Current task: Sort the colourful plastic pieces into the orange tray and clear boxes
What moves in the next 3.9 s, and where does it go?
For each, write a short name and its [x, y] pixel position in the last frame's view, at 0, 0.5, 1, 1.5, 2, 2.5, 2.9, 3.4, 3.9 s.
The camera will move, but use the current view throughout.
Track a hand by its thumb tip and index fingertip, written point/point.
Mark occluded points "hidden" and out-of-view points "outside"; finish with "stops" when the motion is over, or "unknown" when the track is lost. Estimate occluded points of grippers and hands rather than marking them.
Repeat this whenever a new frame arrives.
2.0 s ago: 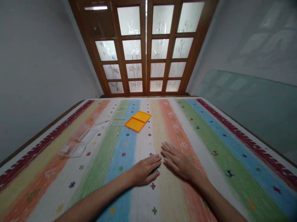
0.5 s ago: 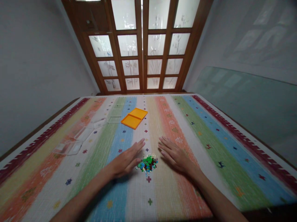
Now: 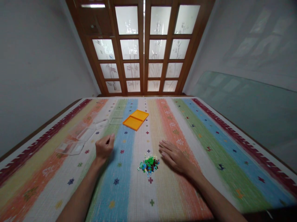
orange hinged tray: [136, 120] [136, 120] [135, 119] [147, 127] [149, 129] stops
clear hinged box: [116, 117] [116, 117] [116, 117] [116, 117] [116, 117] [116, 116] [118, 118] [130, 131] [130, 136]
left hand: [113, 135]/[109, 146] [122, 142]/[117, 150] [121, 142]/[117, 151] [122, 142]/[118, 149] [123, 142]/[119, 150] [120, 128]/[120, 123] [120, 128]/[123, 128] [131, 144]/[134, 140] [133, 149]/[136, 145]
right hand: [164, 155]/[157, 150] [143, 138]/[141, 134] [136, 130]/[137, 130] [154, 138]/[154, 140] [157, 141]/[156, 143] [157, 143]/[153, 140] stops

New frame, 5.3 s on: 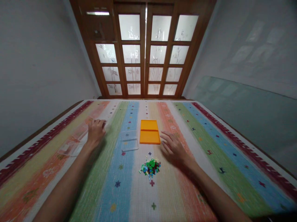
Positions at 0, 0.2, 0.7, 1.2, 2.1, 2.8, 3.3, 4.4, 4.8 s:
clear hinged box: [103, 123] [120, 124] [154, 150] [172, 137] [171, 141] stops
clear hinged box: [81, 134] [81, 134] [81, 134] [81, 134] [81, 134] [84, 134] hidden [110, 147] [111, 147]
left hand: [104, 124]/[107, 123] [116, 131]/[122, 129] [152, 168]/[155, 165] [118, 147]/[120, 141] [124, 158]/[125, 154] [94, 140]/[93, 137] unknown
right hand: [164, 142]/[159, 137] [161, 145]/[157, 140] [157, 165]/[153, 163] [175, 150]/[173, 152] [173, 153]/[172, 154] [173, 154]/[171, 153] [174, 155]/[172, 154] stops

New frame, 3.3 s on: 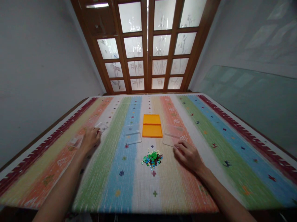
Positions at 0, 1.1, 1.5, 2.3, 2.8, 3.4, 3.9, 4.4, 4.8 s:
small clear box with white label: [75, 142] [75, 142] [75, 142] [81, 138] [152, 156] [194, 144] [191, 142] stops
right hand: [176, 148]/[174, 148] [177, 147]/[176, 148] [178, 147]/[176, 147] [174, 149]/[172, 149] [162, 171]/[157, 167] [192, 154]/[190, 157] [190, 152]/[188, 155] [191, 153]/[189, 148] [181, 148]/[178, 147]

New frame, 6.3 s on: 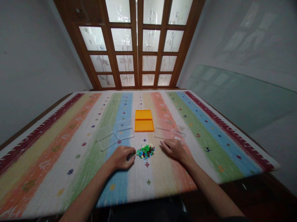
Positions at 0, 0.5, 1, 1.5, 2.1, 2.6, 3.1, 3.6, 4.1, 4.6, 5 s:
tiny dark plastic piece: hidden hidden hidden hidden hidden [137, 152] [111, 139] hidden hidden hidden hidden
left hand: [134, 156]/[135, 156] [134, 155]/[136, 156] [129, 147]/[130, 147] [122, 143]/[123, 142] [134, 154]/[136, 152] [135, 155]/[136, 155] [111, 141]/[112, 140] [109, 141]/[110, 139] [124, 146]/[126, 144] [138, 156]/[138, 156] [138, 155]/[139, 154]

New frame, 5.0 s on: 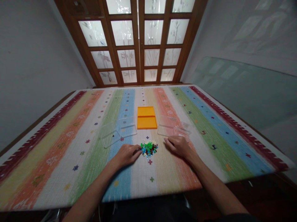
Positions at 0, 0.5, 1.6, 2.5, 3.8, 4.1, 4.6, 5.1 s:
small blue plastic piece: [142, 150] [131, 134] [130, 130] stops
left hand: [141, 152]/[141, 151] [130, 136]/[131, 135] [139, 143]/[140, 139] [143, 124]/[145, 126] [138, 141]/[141, 140] [138, 144]/[141, 143] stops
right hand: [166, 140]/[169, 146] [166, 141]/[168, 147] [167, 141]/[169, 147] [167, 140]/[169, 147] [159, 142]/[156, 143] [155, 143]/[150, 145] [158, 143]/[156, 145] [156, 142]/[156, 145]

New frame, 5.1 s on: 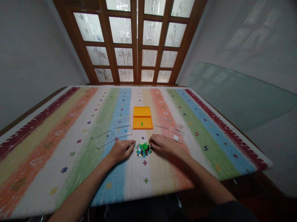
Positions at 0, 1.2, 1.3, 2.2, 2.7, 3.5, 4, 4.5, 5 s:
small cream plastic piece: [150, 144] [158, 129] stops
left hand: [134, 145]/[137, 144] [132, 147]/[136, 146] [130, 149]/[136, 146] [124, 140]/[129, 140] [127, 142]/[131, 142] stops
right hand: [152, 143]/[151, 145] [162, 132]/[157, 132] [159, 136]/[154, 136] [134, 148]/[135, 149] [177, 135]/[175, 137] [152, 159]/[149, 160] [145, 157]/[142, 155] [145, 158]/[145, 155] [144, 158]/[147, 154]

